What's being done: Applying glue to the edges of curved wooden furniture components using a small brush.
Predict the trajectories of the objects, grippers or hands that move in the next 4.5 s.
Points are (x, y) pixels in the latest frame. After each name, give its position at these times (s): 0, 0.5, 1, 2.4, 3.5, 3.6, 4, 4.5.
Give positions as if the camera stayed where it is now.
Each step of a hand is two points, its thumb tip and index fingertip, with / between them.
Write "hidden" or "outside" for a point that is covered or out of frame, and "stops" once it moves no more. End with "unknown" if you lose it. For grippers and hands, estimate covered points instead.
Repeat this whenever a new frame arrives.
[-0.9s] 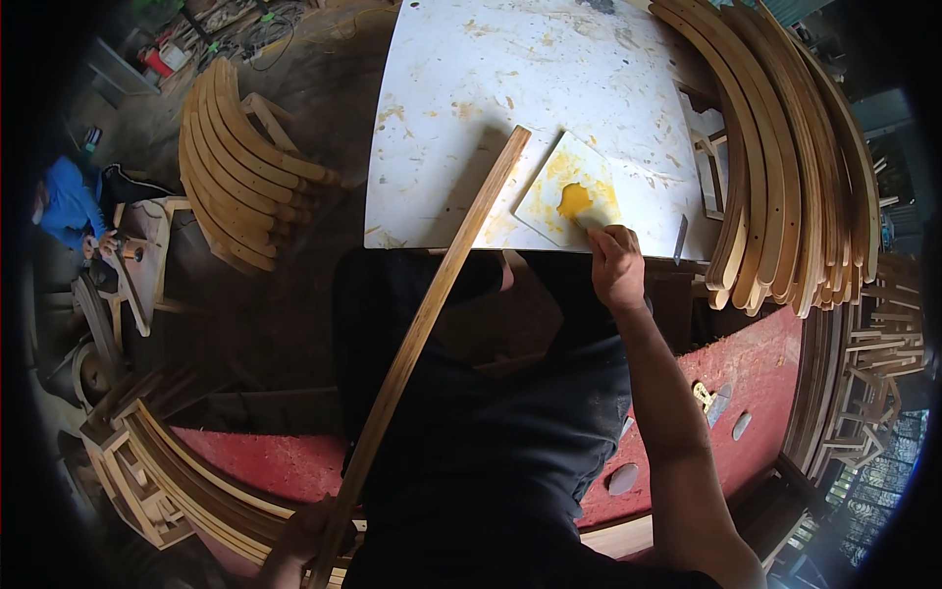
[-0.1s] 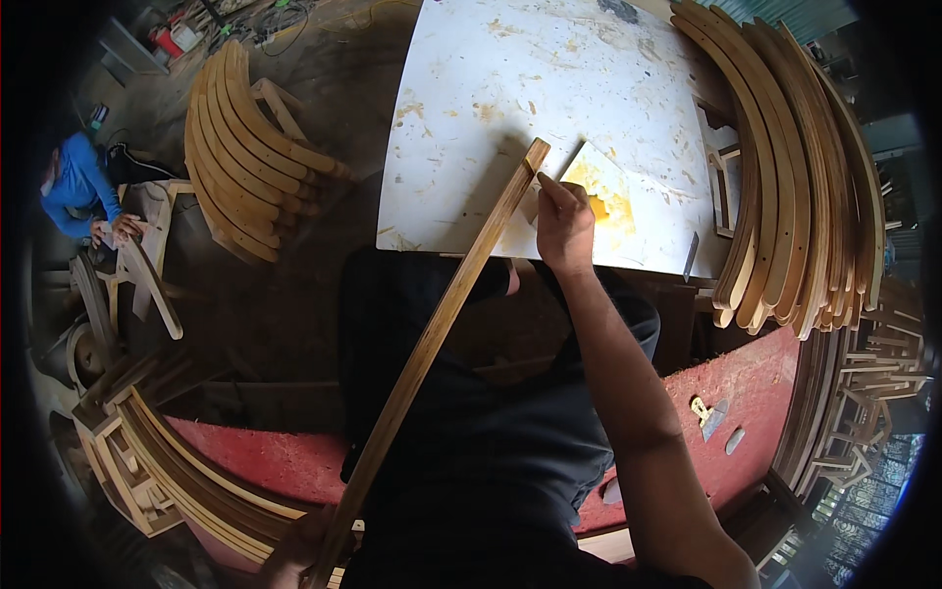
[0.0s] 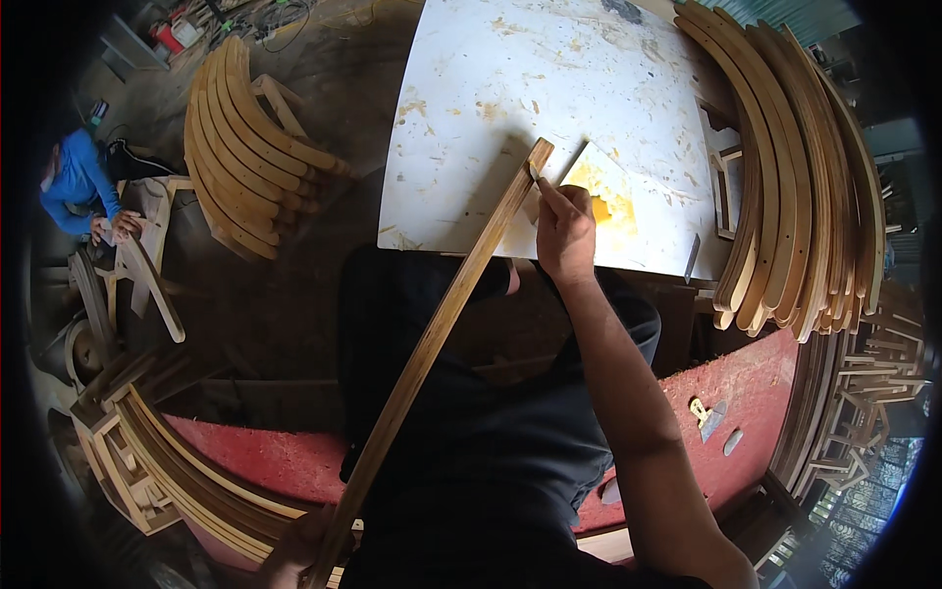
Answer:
curved wooden slat: (428, 348) (429, 346) (430, 347) (429, 348) (413, 365) (414, 367) stops
small glue spatula with pale handle: (542, 183) (543, 202) (544, 182) (520, 215) (511, 216) (508, 217) (508, 233) (507, 223)
left hand: (328, 507)/(355, 514) (323, 508)/(350, 518) (327, 507)/(355, 514) (328, 504)/(357, 516) (303, 528)/(329, 551) (305, 528)/(327, 550) (316, 530)/(326, 542) (334, 539)/(329, 534)
right hand: (544, 199)/(541, 180) (557, 223)/(544, 199) (553, 193)/(542, 177) (535, 228)/(523, 213) (523, 236)/(515, 218) (515, 239)/(508, 219) (524, 258)/(509, 234) (520, 249)/(509, 224)

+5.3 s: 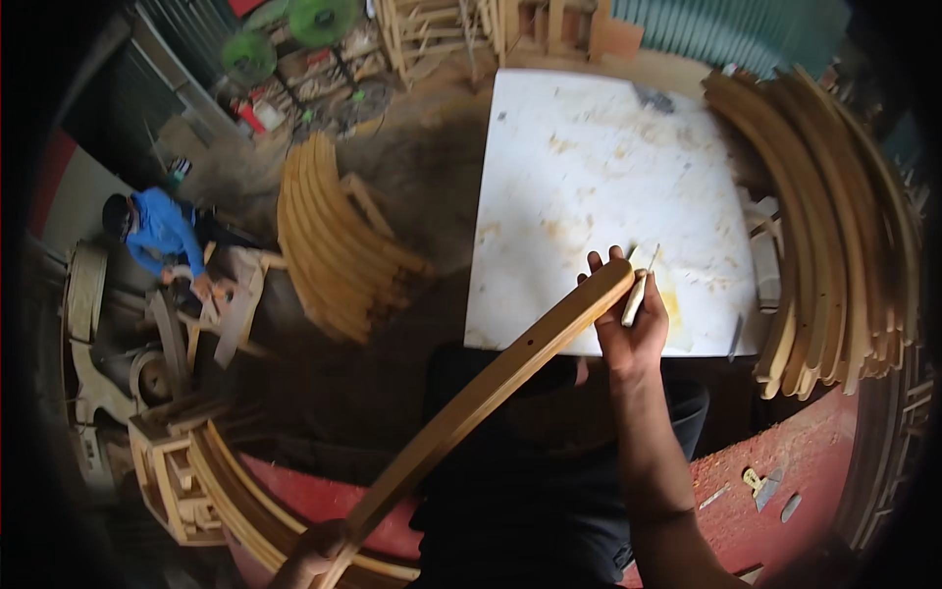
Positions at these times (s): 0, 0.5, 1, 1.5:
curved wooden slat: (468, 406) (565, 389) (564, 459) (199, 440)
small glue spatula with pale handle: (639, 290) (877, 479) (809, 505) (812, 102)
left hand: (333, 556)/(341, 551) (325, 377)/(309, 353) (351, 420)/(343, 400) (277, 554)/(261, 538)

